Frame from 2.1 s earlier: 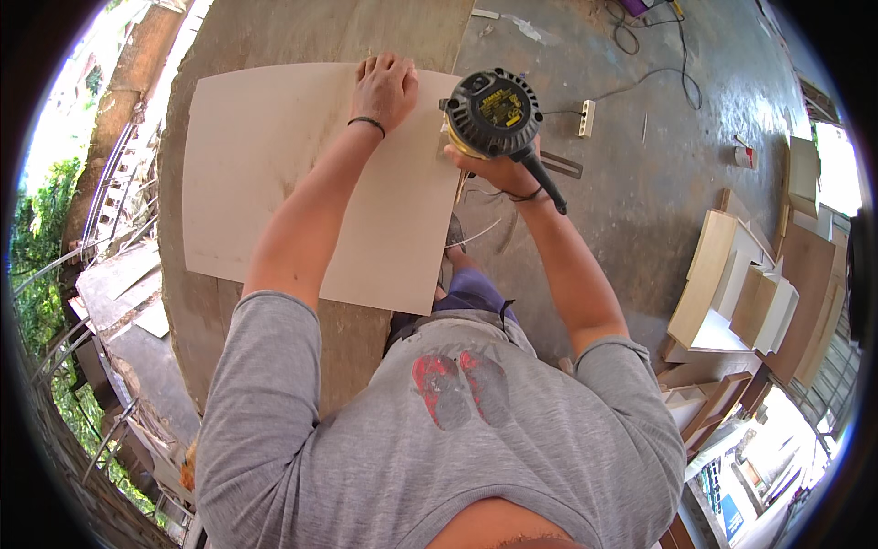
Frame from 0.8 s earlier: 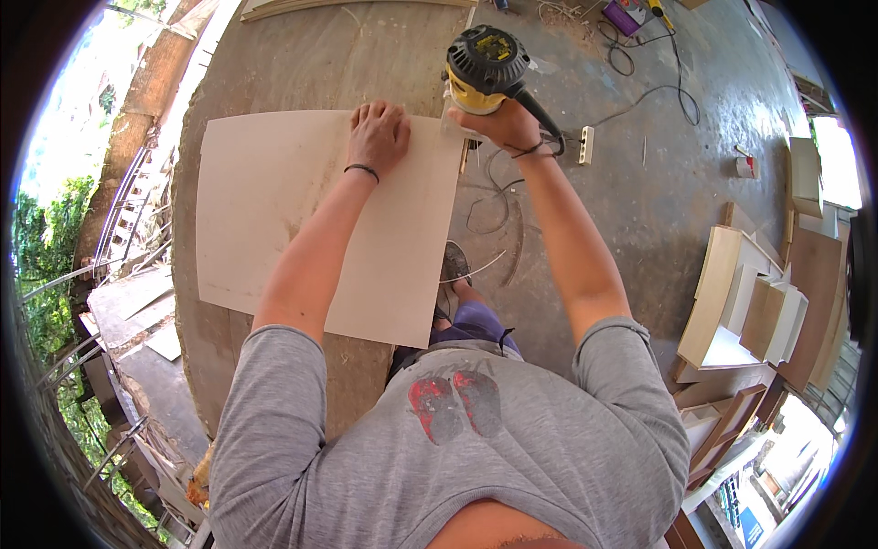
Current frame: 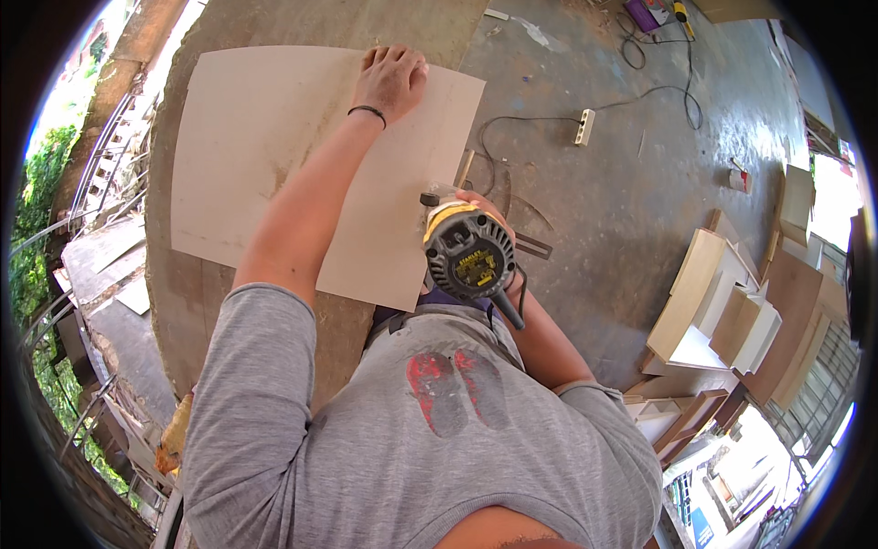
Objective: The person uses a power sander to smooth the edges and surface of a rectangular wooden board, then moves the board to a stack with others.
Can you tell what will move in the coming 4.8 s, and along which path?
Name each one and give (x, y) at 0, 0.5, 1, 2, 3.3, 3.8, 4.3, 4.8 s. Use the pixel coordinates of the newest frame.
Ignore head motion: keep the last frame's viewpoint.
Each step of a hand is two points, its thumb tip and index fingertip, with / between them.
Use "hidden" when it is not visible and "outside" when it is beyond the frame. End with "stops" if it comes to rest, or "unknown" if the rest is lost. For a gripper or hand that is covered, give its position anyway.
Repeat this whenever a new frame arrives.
yellow and black power trimmer (sander): (466, 244) (501, 135) (530, 21) (483, 161) (439, 448) (305, 505) (272, 424) (261, 389)
left hand: (420, 68)/(419, 61) (423, 70)/(422, 64) (420, 73)/(418, 66) (345, 284)/(333, 223) (459, 432)/(454, 418) (357, 442)/(292, 424) (288, 355)/(248, 318) (288, 321)/(255, 282)
right hand: (454, 232)/(466, 200) (454, 169)/(465, 140) (482, 61)/(506, 34) (447, 172)/(459, 141) (442, 366)/(446, 321) (327, 383)/(306, 363) (269, 389)/(263, 357) (258, 356)/(263, 339)

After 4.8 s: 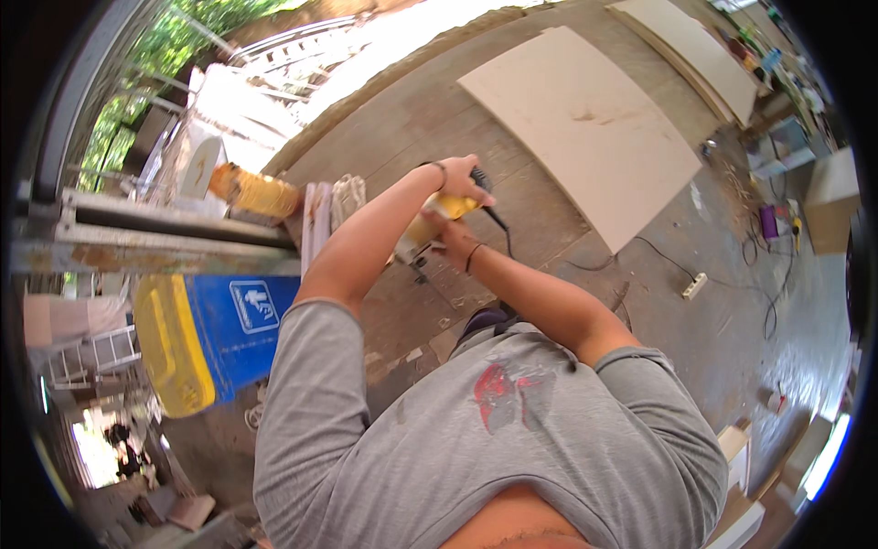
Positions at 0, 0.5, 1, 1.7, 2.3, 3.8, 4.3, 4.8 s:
yellow and black power trimmer (sander): (450, 207) (456, 215) (470, 209) (462, 218) stops
pale board with brown smudges: (587, 126) (587, 126) (587, 126) (587, 126) (614, 100) (675, 72) (685, 55) (667, 58)
left hand: (489, 206)/(472, 168) (493, 215)/(478, 181) (475, 219)/(462, 180) (515, 167)/(489, 172) (602, 67)/(571, 58) (704, 44)/(690, 34) (689, 73)/(679, 70) (667, 75)/(643, 79)
right hand: (424, 211)/(428, 212) (466, 239)/(465, 236) (662, 243)/(656, 232) (706, 231)/(697, 223) (688, 159)/(684, 145) (725, 87)/(713, 86) (735, 67)/(735, 69) (721, 68)/(721, 69)

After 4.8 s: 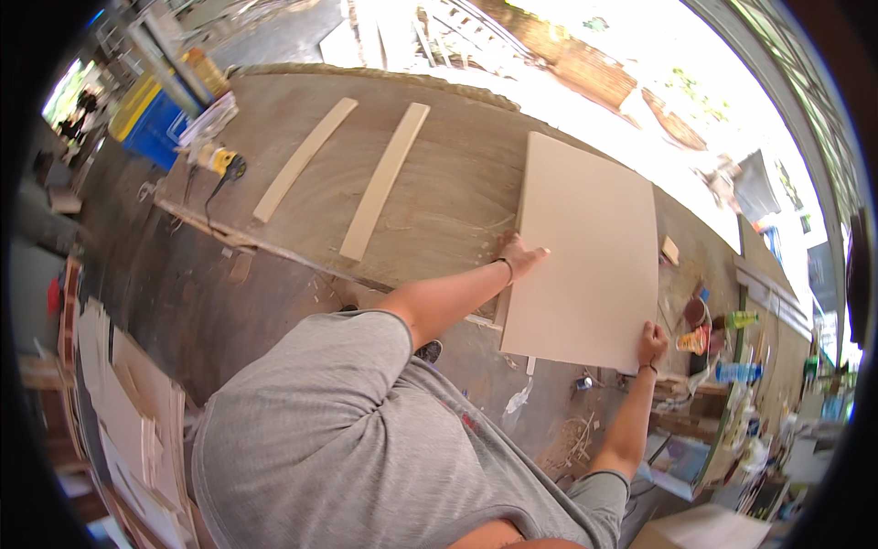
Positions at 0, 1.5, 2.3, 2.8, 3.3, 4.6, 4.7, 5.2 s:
bunch of plain pale sheets: hidden (130, 421) (130, 421) (130, 421) (138, 418) (149, 423) (148, 423) (129, 415)
left hand: (544, 254)/(519, 237) (290, 454)/(302, 458) (188, 469)/(203, 470) (146, 469)/(155, 478) (151, 456)/(159, 468) (147, 457)/(159, 455) (147, 458)/(159, 456) (131, 461)/(139, 457)
right hand: (649, 324)/(653, 329) (258, 321)/(259, 297) (175, 369)/(182, 358) (146, 381)/(161, 379) (154, 389)/(166, 378) (161, 384)/(176, 386) (161, 386)/(176, 387) (138, 387)/(150, 377)

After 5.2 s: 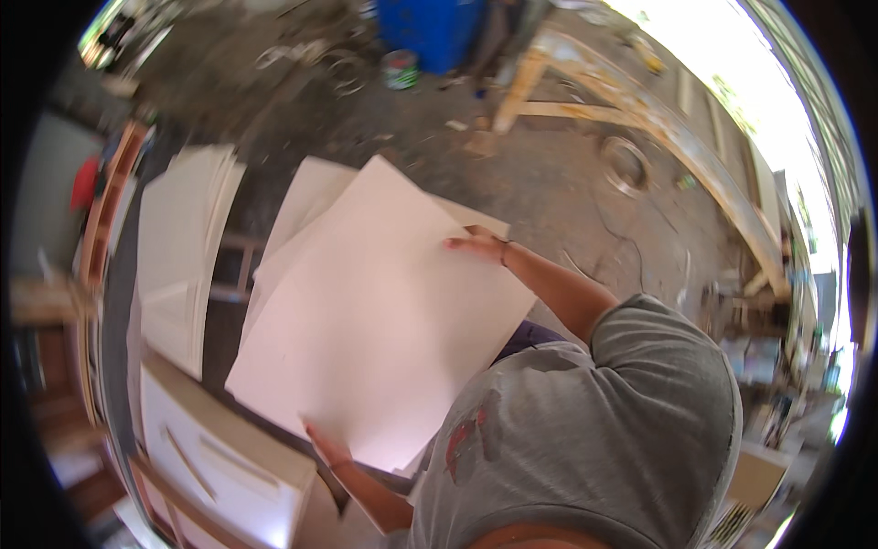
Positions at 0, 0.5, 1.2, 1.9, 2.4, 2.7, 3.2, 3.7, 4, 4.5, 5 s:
bunch of plain pale sheets: (377, 313) (514, 267) (691, 225) (719, 150) (712, 134) (705, 127) (704, 130) (699, 127) (704, 126) (719, 127) (712, 124)
left hand: (304, 427)/(306, 414) (345, 333)/(343, 320) (658, 178)/(633, 172) (697, 108)/(681, 118) (685, 90)/(667, 101) (670, 84)/(652, 91) (671, 81)/(650, 88) (663, 75)/(642, 81) (668, 90)/(650, 81) (679, 138)/(667, 99) (666, 135)/(664, 107)
right hand: (446, 245)/(449, 233) (607, 264)/(591, 258) (711, 321)/(696, 312) (762, 235)/(751, 234) (753, 179)/(743, 180) (739, 163)/(729, 168) (731, 161)/(720, 168) (732, 154)/(723, 163) (732, 161)/(729, 164) (733, 188)/(741, 187) (733, 207)/(742, 193)

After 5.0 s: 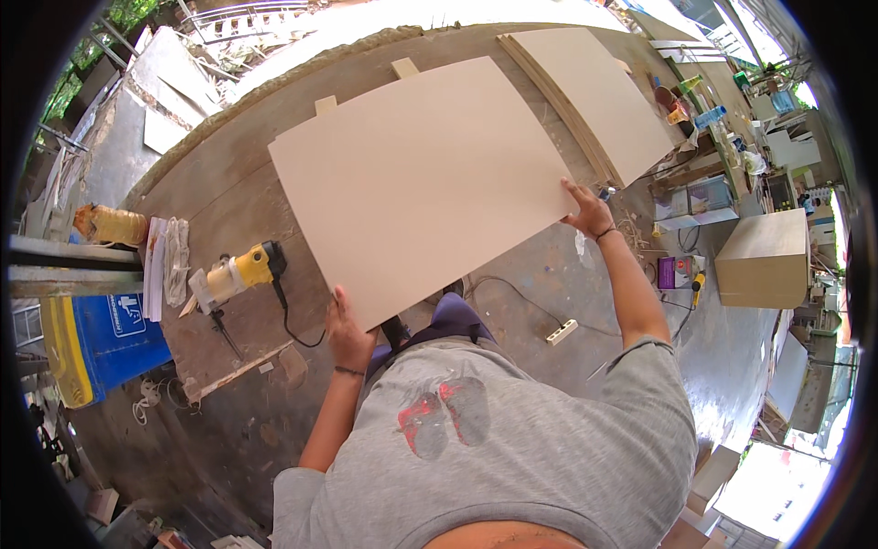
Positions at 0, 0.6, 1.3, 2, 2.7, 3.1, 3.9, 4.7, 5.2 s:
yellow and black power trimmer (sander): (243, 272) (243, 272) (243, 272) (243, 272) (267, 260) (263, 347) (435, 543) (431, 498) (428, 468)
bunch of plain pale sheets: (423, 178) (429, 166) (424, 154) (418, 168) stops
left hand: (378, 316)/(335, 286) (351, 290)/(309, 250) (357, 288)/(304, 243) (320, 286)/(278, 278) (267, 279)/(263, 240) (281, 349)/(253, 302) outside (462, 522)/(470, 507) (472, 487)/(468, 484)
right hand: (561, 220)/(563, 177) (541, 209)/(544, 159) (537, 198)/(537, 147) (564, 202)/(579, 169) (319, 393)/(316, 370) (276, 417)/(282, 368) (403, 483)/(442, 469) (398, 447)/(449, 440) (394, 427)/(456, 416)

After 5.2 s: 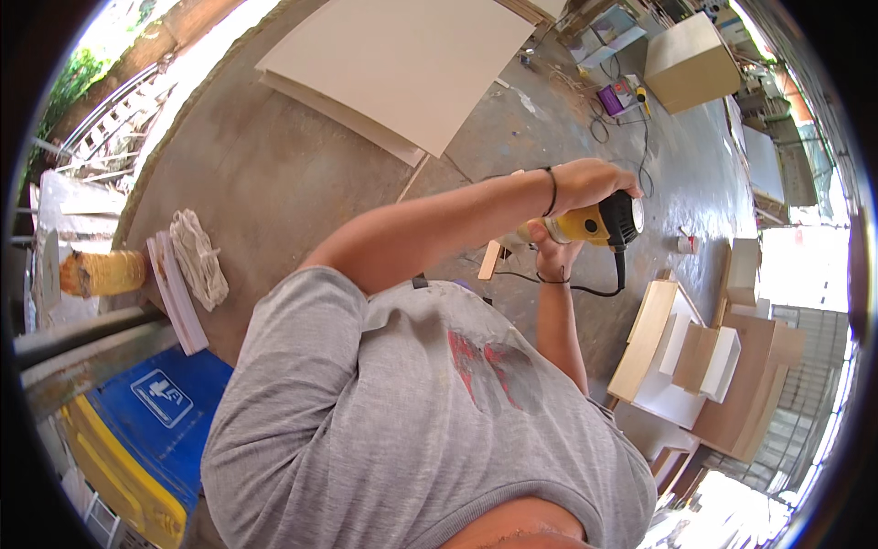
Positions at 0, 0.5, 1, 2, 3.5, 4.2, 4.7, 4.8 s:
yellow and black power trimmer (sander): (590, 222) (574, 215) (573, 189) (529, 120) (503, 110) (472, 188) (535, 203) (521, 194)
bunch of plain pale sheets: (405, 66) (405, 66) (405, 66) hidden (387, 75) (396, 64) stops
left hand: (638, 189)/(628, 204) (609, 195)/(597, 171) (592, 220)/(601, 154) unknown
right hand: (533, 225)/(566, 192) (501, 224)/(540, 187) (513, 197)/(540, 173) (485, 129)/(496, 118) (455, 129)/(472, 114) (418, 202)/(437, 180) (477, 206)/(503, 177) (468, 198)/(486, 175)

